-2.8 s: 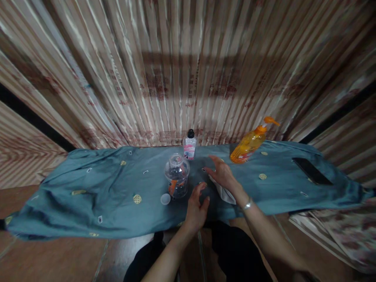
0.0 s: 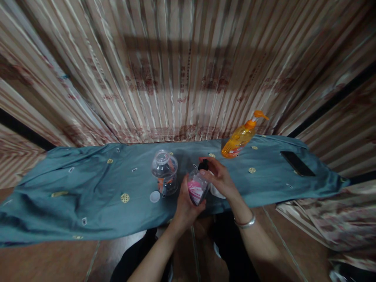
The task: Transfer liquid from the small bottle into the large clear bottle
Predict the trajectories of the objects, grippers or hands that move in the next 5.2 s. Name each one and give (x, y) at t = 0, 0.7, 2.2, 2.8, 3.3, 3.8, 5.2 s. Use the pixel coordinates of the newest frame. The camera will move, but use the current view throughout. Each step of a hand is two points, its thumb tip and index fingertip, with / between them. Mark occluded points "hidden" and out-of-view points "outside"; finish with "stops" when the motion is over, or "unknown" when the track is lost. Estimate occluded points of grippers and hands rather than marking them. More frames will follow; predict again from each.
small clear bottle with pink label: (197, 186) (198, 187) (199, 185) (199, 187) (195, 184) (194, 184) (217, 169)
small black bottle cap: (203, 165) (204, 164) (214, 158) (191, 156) stops
white paper tissue: (216, 191) (216, 191) (216, 191) (216, 191) (216, 192) (215, 179) (209, 192)
left hand: (203, 200)/(187, 175) (203, 200)/(188, 175) (202, 201)/(188, 175) (203, 203)/(186, 175) (200, 200)/(185, 175) (199, 198)/(183, 173) (166, 203)/(161, 195)
right hand: (198, 171)/(200, 162) (200, 169)/(199, 164) (212, 161)/(209, 157) (186, 158)/(187, 154) (207, 178)/(206, 176) (201, 188)/(200, 188) (211, 176)/(216, 166)

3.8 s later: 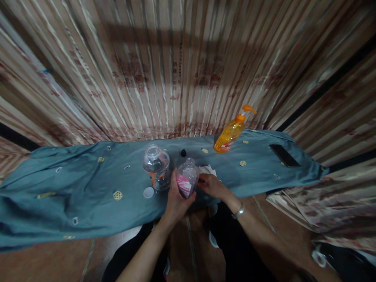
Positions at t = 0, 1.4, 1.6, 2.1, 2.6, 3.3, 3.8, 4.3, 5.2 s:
small clear bottle with pink label: (187, 179) (208, 163) (207, 164) (205, 166) (207, 164) (210, 173) (210, 173) (210, 173) (206, 162)
large clear bottle with orange label: (157, 168) (157, 168) (157, 168) (158, 166) (157, 163) (179, 183) (184, 178) (178, 170) (164, 175)
white paper tissue: (206, 172) (199, 183) stops
left hand: (192, 192)/(175, 168) (158, 197)/(153, 190) (156, 189)/(132, 172) (169, 181)/(154, 168) (170, 183)/(153, 169) (185, 209)/(172, 186) (183, 212)/(163, 177) (152, 186)/(166, 180) (141, 188)/(149, 180)
right hand: (194, 182)/(193, 183) (203, 170)/(208, 161) (201, 171)/(207, 162) (199, 177)/(206, 166) (201, 176)/(208, 168) (217, 193)/(237, 153) (179, 198)/(193, 153) (204, 182)/(217, 139) (200, 171)/(207, 160)

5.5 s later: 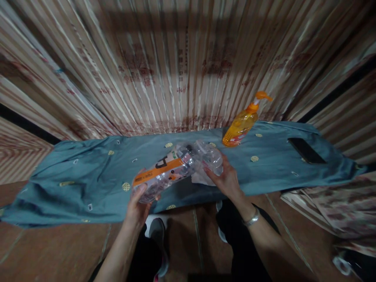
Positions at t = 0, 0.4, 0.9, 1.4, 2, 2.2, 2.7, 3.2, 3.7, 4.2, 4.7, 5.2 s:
large clear bottle with orange label: (164, 170) (161, 171) (156, 171) (154, 170) (153, 168) (152, 167) (153, 166) (152, 165) (151, 164) stops

